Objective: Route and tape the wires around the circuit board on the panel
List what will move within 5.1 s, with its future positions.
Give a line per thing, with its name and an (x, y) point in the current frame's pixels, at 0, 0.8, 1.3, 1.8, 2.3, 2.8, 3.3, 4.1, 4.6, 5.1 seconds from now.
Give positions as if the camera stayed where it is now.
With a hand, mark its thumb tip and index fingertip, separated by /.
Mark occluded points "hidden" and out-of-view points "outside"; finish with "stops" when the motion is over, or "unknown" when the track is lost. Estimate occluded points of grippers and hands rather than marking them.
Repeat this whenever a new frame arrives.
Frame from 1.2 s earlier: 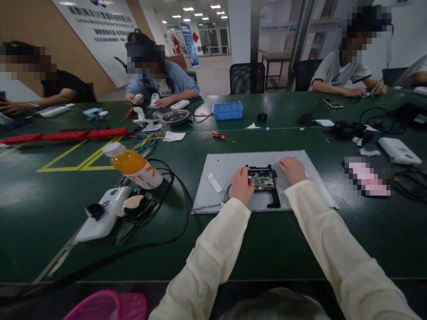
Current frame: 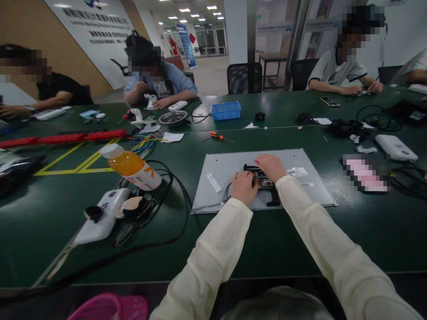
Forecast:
short white tape strip: (301, 171) (301, 171) (301, 171) (301, 171) (298, 170) (287, 174) (276, 175) (278, 182) stops
left hand: (256, 180)/(256, 178) (256, 180)/(256, 178) (257, 180)/(256, 178) (262, 182)/(263, 176) (268, 186)/(270, 180) (268, 187)/(269, 181) (269, 188)/(276, 181) (265, 185)/(273, 177) (211, 179)/(210, 169) (210, 172)/(211, 171)
right hand: (256, 163)/(256, 164) (254, 166)/(253, 167) (254, 167)/(252, 166) (302, 170)/(299, 164) (297, 172)/(297, 168) (288, 175)/(287, 174) (278, 182)/(274, 173) (280, 175)/(279, 176) (276, 175)/(273, 176) (274, 177)/(268, 176)

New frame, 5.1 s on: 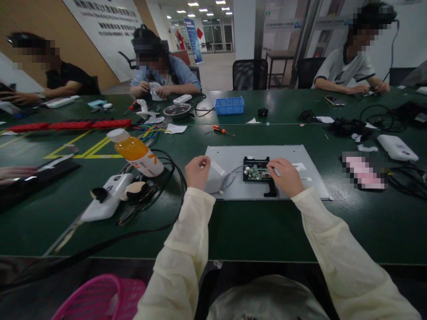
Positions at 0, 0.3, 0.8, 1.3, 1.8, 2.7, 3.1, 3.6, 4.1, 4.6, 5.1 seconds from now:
long white tape strip: (217, 167) (227, 176) (226, 178) (228, 181) (228, 180) (230, 182) (231, 181) (233, 172) (221, 170) stops
short white tape strip: (276, 172) (276, 173) (275, 175) (275, 175) (275, 175) (275, 175) (278, 175) (282, 175) (281, 174) (299, 163) (291, 168)
left hand: (209, 161)/(210, 161) (221, 167)/(221, 168) (223, 171)/(223, 164) (229, 182)/(229, 178) (227, 180)/(228, 177) (223, 176)/(226, 175) (239, 186)/(237, 179) (232, 183)/(232, 183) (224, 177)/(224, 178) (225, 175)/(225, 175) (241, 170)/(243, 167)
right hand: (270, 169)/(265, 167) (259, 177)/(251, 169) (238, 209)/(231, 191) (237, 208)/(231, 192) (235, 212)/(230, 196) (238, 213)/(234, 202) (265, 180)/(259, 175) (279, 176)/(274, 175) (278, 177)/(274, 172) (295, 163)/(289, 161) (287, 167)/(280, 165)

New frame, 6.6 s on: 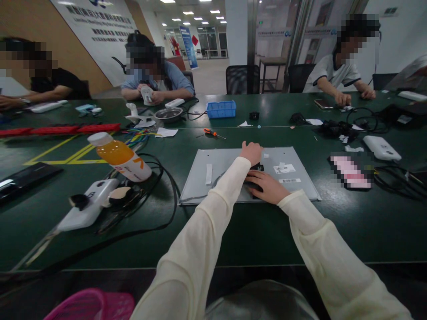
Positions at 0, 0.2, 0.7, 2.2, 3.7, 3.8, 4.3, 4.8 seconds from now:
short white tape strip: (282, 164) (282, 164) (282, 164) (285, 168) (265, 178) (264, 179) (265, 179) (276, 165)
left hand: (258, 153)/(262, 153) (247, 155)/(250, 152) (240, 175)/(239, 166) (242, 177)/(243, 171) stops
right hand: (251, 190)/(243, 180) (251, 190)/(244, 181) (251, 191)/(243, 181) (283, 169)/(282, 167) (264, 179)/(265, 179) (265, 177)/(265, 177) (264, 181)/(263, 177) (272, 166)/(270, 162)

